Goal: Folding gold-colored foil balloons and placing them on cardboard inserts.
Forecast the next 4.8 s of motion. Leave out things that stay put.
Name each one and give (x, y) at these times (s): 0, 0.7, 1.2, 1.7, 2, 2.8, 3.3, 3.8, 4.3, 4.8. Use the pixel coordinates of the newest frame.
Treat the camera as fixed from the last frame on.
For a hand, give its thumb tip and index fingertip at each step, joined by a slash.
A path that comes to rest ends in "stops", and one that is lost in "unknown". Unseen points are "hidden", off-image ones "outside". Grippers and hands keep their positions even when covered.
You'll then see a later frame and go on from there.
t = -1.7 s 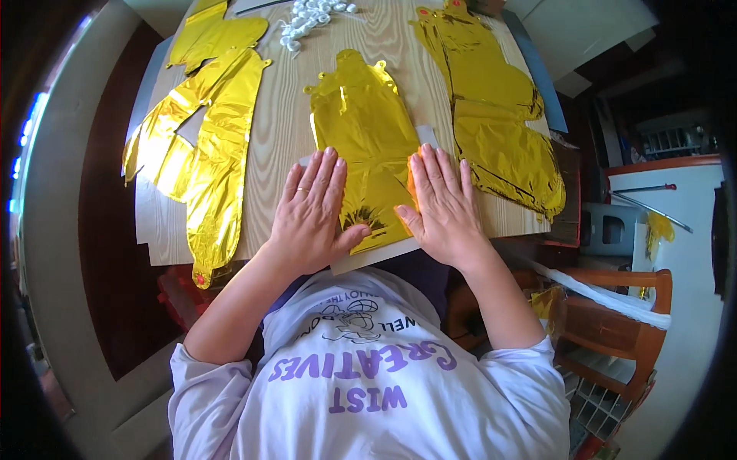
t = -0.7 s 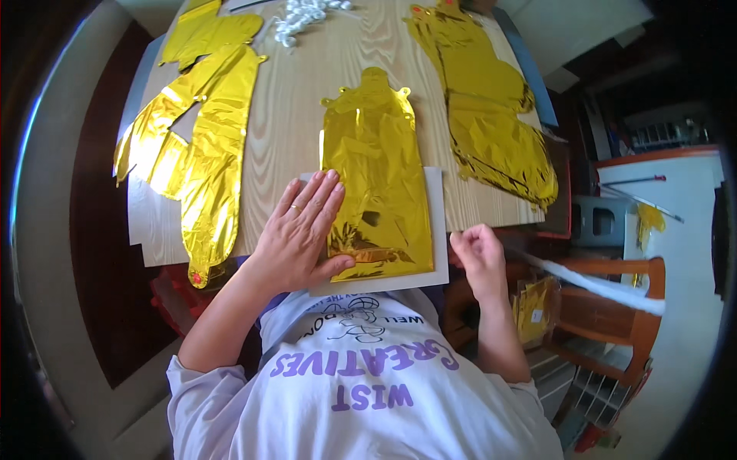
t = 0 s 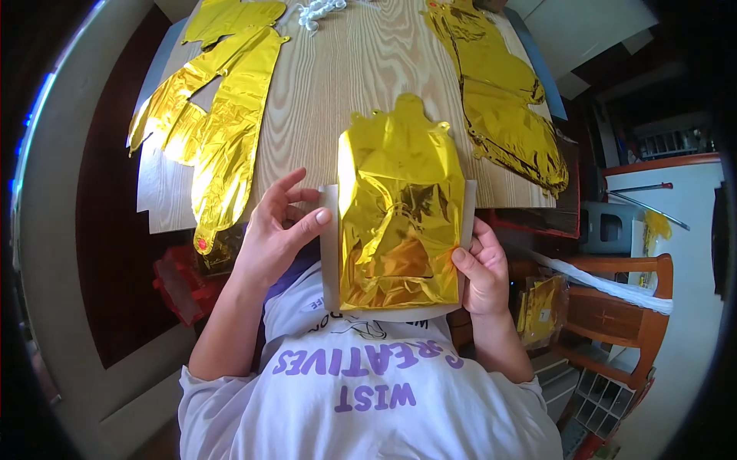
gold foil balloon: (400, 219) (401, 234) (396, 286) (398, 196) (401, 179) (400, 179) (400, 184) (402, 186) (403, 184) (387, 184)
gray cardboard insert: (397, 251) (396, 268) (391, 291) (398, 207) (395, 188) (397, 190) (396, 193) (398, 195) (398, 194) (388, 190)
left hand: (327, 214)/(303, 171) (352, 227)/(333, 162) (344, 254)/(334, 246) (329, 140)/(312, 142) (400, 178)/(391, 119) (392, 161)/(396, 115) (384, 165)/(394, 122) (388, 166)/(394, 126) (387, 170)/(394, 127) (412, 133)/(401, 125)
right hand: (456, 249)/(459, 215) (452, 235)/(474, 174) (455, 265)/(457, 254) (434, 155)/(440, 154) (427, 141)/(435, 134) (448, 216)/(440, 215) (447, 210)/(440, 217) (449, 218)/(451, 227) (446, 211)/(441, 222) (446, 212)/(442, 214)

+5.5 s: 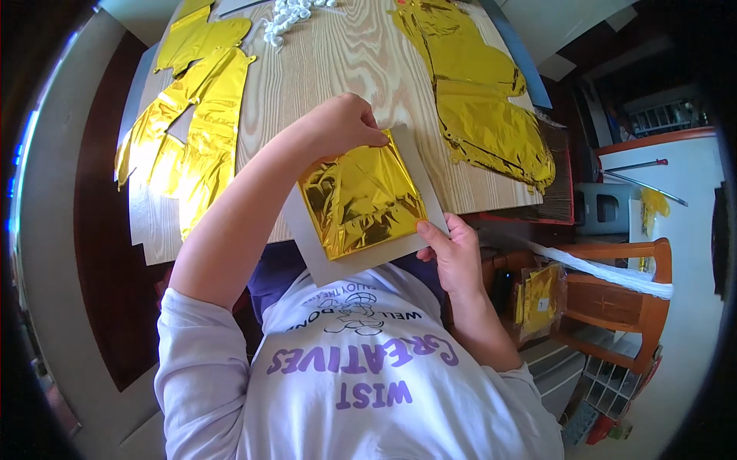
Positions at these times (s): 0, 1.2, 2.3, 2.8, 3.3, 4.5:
gold foil balloon: (363, 198) (374, 181) (364, 184) (364, 184) (364, 184) (371, 186)
left hand: (384, 143)/(363, 136) (378, 201)/(365, 137) (357, 209)/(352, 146) (353, 195)/(352, 146) (354, 190)/(352, 143) (351, 270)/(359, 234)
right hand: (420, 219)/(420, 220) (429, 196)/(447, 166) (399, 234)/(396, 199) (374, 241)/(366, 221) (375, 240)/(369, 219) (409, 272)/(409, 277)

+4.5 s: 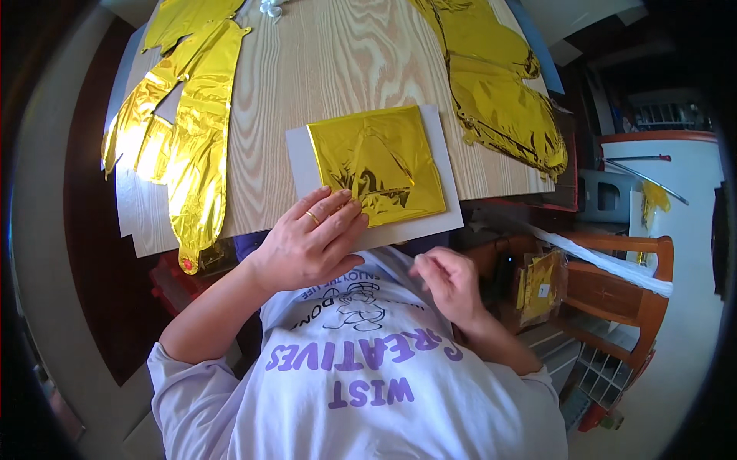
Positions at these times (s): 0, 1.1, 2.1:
gold foil balloon: (377, 166) (383, 181) (376, 188)
left hand: (355, 256)/(364, 218) (338, 198)/(338, 151) (354, 116)/(345, 118)
right hand: (417, 259)/(416, 263) (397, 233)/(387, 232) (403, 241)/(393, 239)

